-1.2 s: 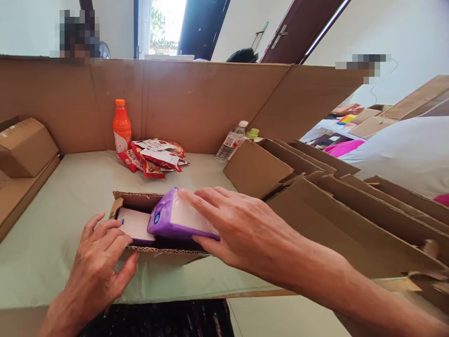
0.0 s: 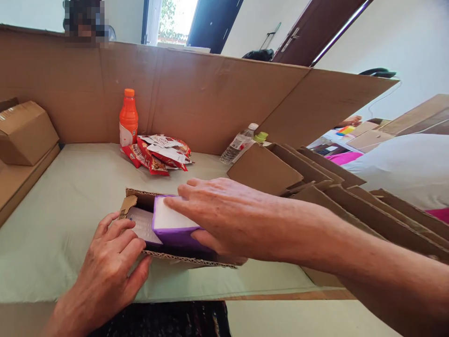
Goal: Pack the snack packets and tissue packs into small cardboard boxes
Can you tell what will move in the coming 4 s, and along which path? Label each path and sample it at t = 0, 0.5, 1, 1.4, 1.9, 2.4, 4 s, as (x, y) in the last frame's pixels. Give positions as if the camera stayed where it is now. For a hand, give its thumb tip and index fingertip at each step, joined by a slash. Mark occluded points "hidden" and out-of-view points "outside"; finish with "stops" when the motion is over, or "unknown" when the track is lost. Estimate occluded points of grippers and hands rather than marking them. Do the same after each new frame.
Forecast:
purple tissue pack: (181, 223) (190, 225) (181, 234) (181, 234) (181, 234) (181, 234) hidden
small cardboard box: (175, 237) (172, 232) (172, 232) (169, 230) (168, 231) (164, 230) (137, 222)
left hand: (146, 249)/(146, 255) (144, 246)/(146, 253) (139, 247)/(146, 253) (134, 245)/(145, 237) (132, 245)/(145, 239) (128, 237)/(135, 221) (92, 253)/(91, 223)
right hand: (200, 222)/(188, 219) (202, 230)/(182, 208) (233, 234)/(216, 233) (248, 259)/(230, 233) (244, 242)/(233, 225) (214, 262)/(211, 233) unknown

